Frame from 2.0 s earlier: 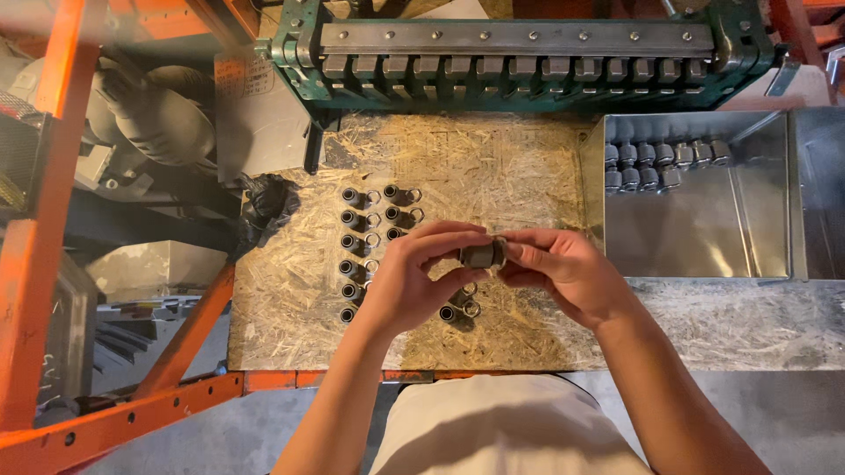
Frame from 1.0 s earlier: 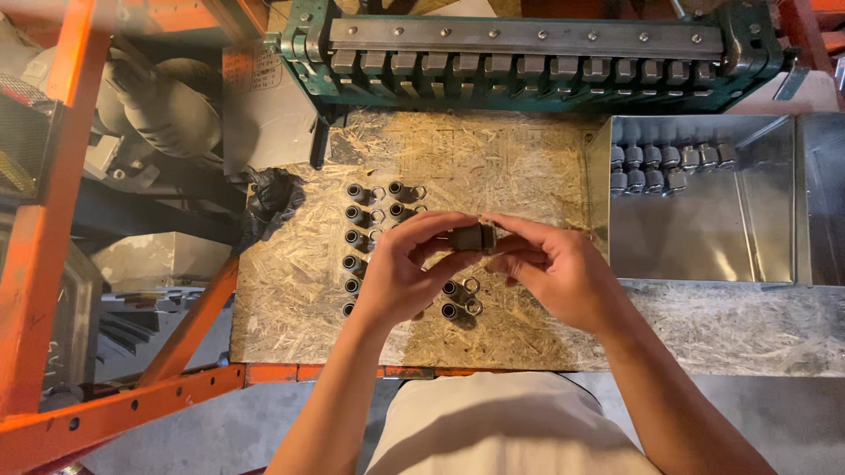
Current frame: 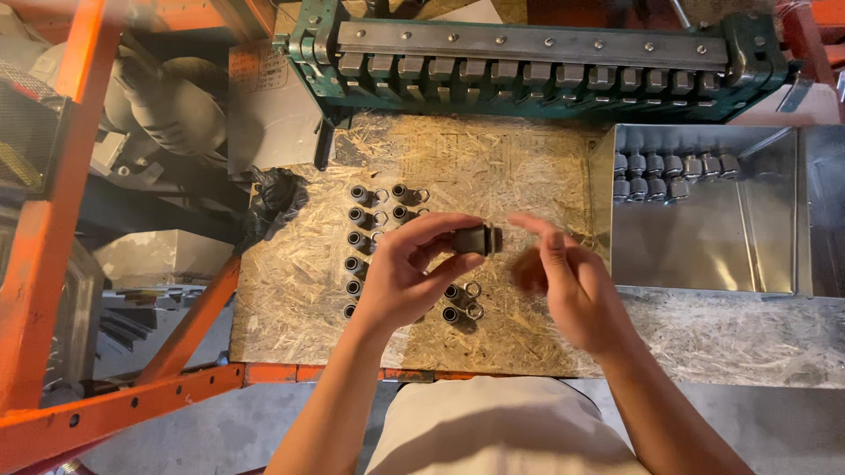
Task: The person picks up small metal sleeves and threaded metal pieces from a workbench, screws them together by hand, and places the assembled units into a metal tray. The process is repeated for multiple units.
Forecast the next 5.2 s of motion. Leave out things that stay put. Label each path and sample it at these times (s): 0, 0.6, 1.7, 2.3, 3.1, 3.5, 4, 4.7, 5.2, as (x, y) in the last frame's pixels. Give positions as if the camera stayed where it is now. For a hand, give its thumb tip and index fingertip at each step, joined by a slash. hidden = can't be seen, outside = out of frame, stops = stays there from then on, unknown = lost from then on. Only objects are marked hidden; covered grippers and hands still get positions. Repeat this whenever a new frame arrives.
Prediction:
hexagonal metal sleeve: (470, 240) (480, 250) (632, 234) (603, 214) hidden hidden hidden hidden hidden
hexagonal metal sleeve: (452, 292) (452, 292) (452, 292) (452, 292) (440, 278) (435, 271) (467, 253) (476, 273) (483, 270)
threaded metal ring: (473, 289) (473, 289) (473, 289) (473, 289) (476, 280) (478, 276) (492, 255) (495, 275) (504, 273)
left hand: (481, 260)/(477, 223) (487, 269)/(486, 232) (574, 296)/(564, 277) (512, 340)/(508, 336) (450, 291)/(451, 281) (452, 274)/(451, 266) (473, 258)/(469, 237) (479, 253)/(485, 263) (490, 276)/(491, 253)
right hand: (544, 235)/(515, 213) (503, 274)/(495, 234) (613, 239)/(629, 226) (602, 214)/(605, 210) (482, 288)/(468, 281) (477, 285)/(480, 273) (491, 281)/(492, 244) (501, 294)/(495, 280) (503, 305)/(502, 261)

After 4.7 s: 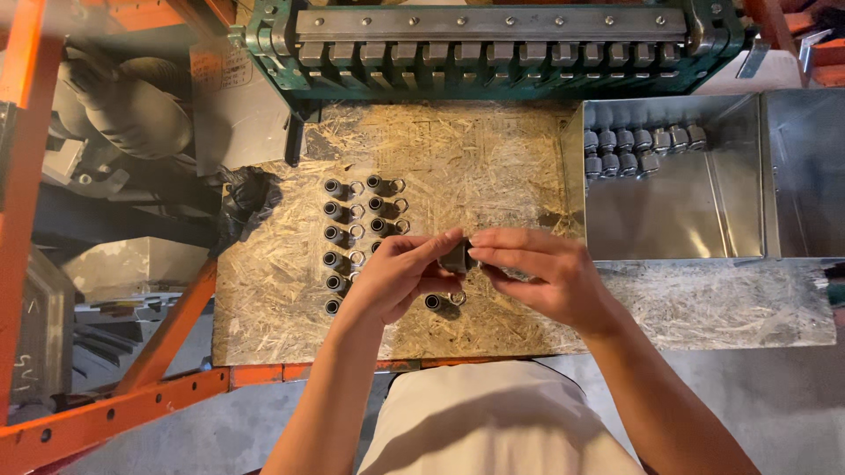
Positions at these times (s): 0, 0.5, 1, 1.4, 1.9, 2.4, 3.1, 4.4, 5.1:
hexagonal metal sleeve: (454, 256) (460, 252) (459, 248) (460, 255) (462, 257) (460, 245) (461, 243) (604, 223) (586, 191)
left hand: (456, 237)/(464, 246) (467, 257)/(468, 235) (470, 277)/(471, 241) (473, 279)/(473, 243) (476, 281)/(473, 243) (473, 269)/(469, 232) (473, 264)/(469, 229) (543, 275)/(527, 259) (487, 334)/(484, 330)
right hand: (479, 274)/(471, 260) (481, 284)/(477, 241) (485, 275)/(480, 234) (489, 243)/(485, 262) (509, 224)/(488, 248) (513, 231)/(501, 197) (511, 232)/(507, 193) (588, 228)/(596, 224) (582, 184)/(589, 193)

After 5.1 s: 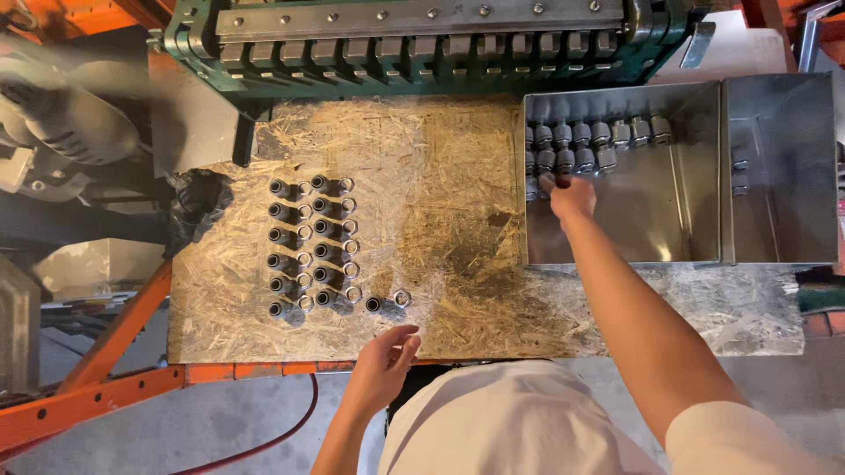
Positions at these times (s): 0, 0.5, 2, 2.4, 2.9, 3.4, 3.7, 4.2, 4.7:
hexagonal metal sleeve: (374, 305) (374, 305) (351, 289) (334, 290) (326, 287) (327, 288) (334, 292) (419, 310) (564, 220)
threaded metal ring: (401, 298) (401, 298) (383, 286) (383, 282) (364, 281) (364, 281) (372, 286) hidden hidden
left hand: (415, 338)/(419, 332) (368, 313)/(366, 290) (365, 289)/(373, 273) (356, 303)/(358, 270) (348, 299)/(348, 265) (348, 301)/(350, 267) (352, 306)/(353, 270) (428, 320)/(434, 287) (475, 288)/(470, 275)
right hand: (542, 177)/(551, 187) (472, 251)/(475, 245) (381, 305)/(381, 277) (379, 272)/(380, 280) (371, 264)/(372, 304) (379, 278)/(386, 241) (370, 298)/(374, 257) (444, 293)/(433, 280) (545, 230)/(559, 220)

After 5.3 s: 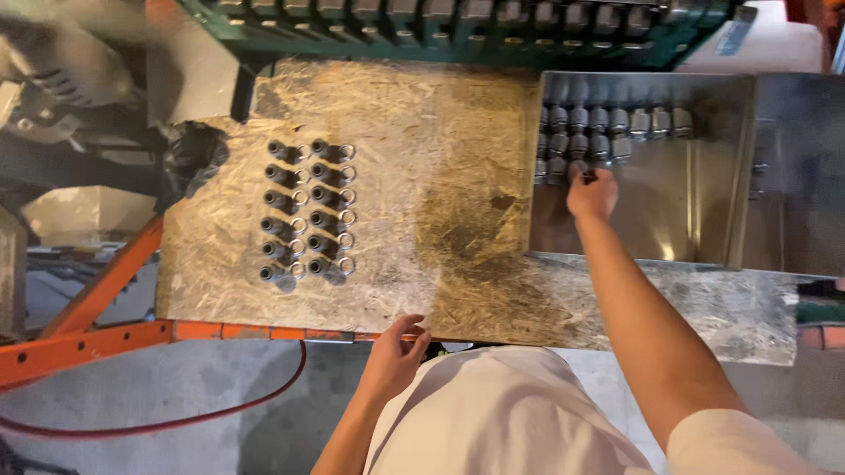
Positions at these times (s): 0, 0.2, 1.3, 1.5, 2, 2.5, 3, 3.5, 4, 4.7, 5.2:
hexagonal metal sleeve: (317, 267) (317, 267) (321, 267) (319, 263) (332, 255) (345, 251) (339, 243) (337, 236) (341, 242) (372, 261) (452, 286)
threaded metal ring: (346, 265) (346, 265) (350, 267) (351, 268) (343, 255) (353, 252) (351, 244) (346, 237) (347, 242) (383, 262) hidden
left hand: (426, 332)/(425, 320) (412, 333)/(412, 322) (330, 280)/(334, 267) (326, 271)/(325, 253) (335, 253)/(338, 243) (351, 273)/(351, 237) (347, 266)/(347, 228) (343, 258)/(343, 222) (348, 263)/(349, 225) (381, 283)/(382, 243) (436, 293)/(453, 286)
right hand: (575, 166)/(589, 173) (580, 167)/(593, 173) (365, 274)/(358, 259) (360, 284)/(358, 266) (350, 275)/(357, 244) (366, 250)/(369, 238) (376, 227)/(380, 253) (370, 228)/(375, 202) (355, 256)/(367, 216) (407, 251)/(403, 270) (469, 282)/(456, 283)

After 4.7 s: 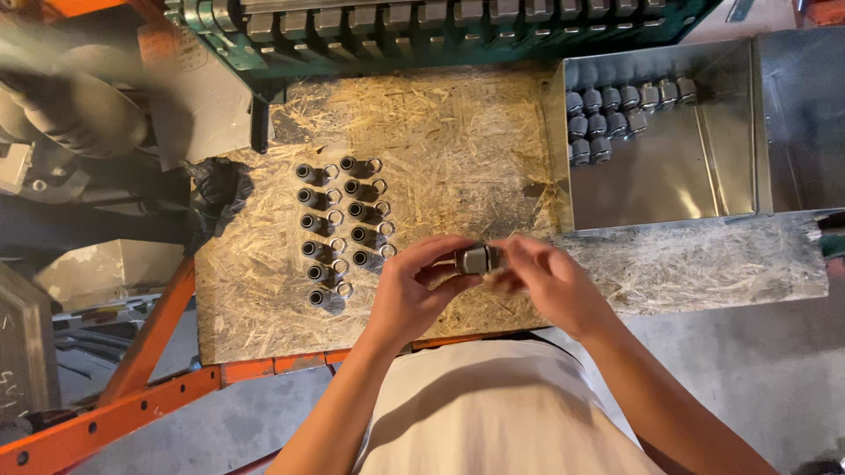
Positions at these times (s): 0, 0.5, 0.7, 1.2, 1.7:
hexagonal metal sleeve: (473, 260) (539, 274) (550, 255) (623, 174) (605, 150)
left hand: (479, 281)/(473, 242) (532, 282)/(552, 272) (552, 269)/(555, 244) (550, 253)/(541, 229) (500, 311)/(495, 305)
right hand: (503, 245)/(489, 267) (545, 269)/(530, 272) (566, 260)/(548, 248) (602, 180)/(616, 174) (600, 146)/(605, 157)

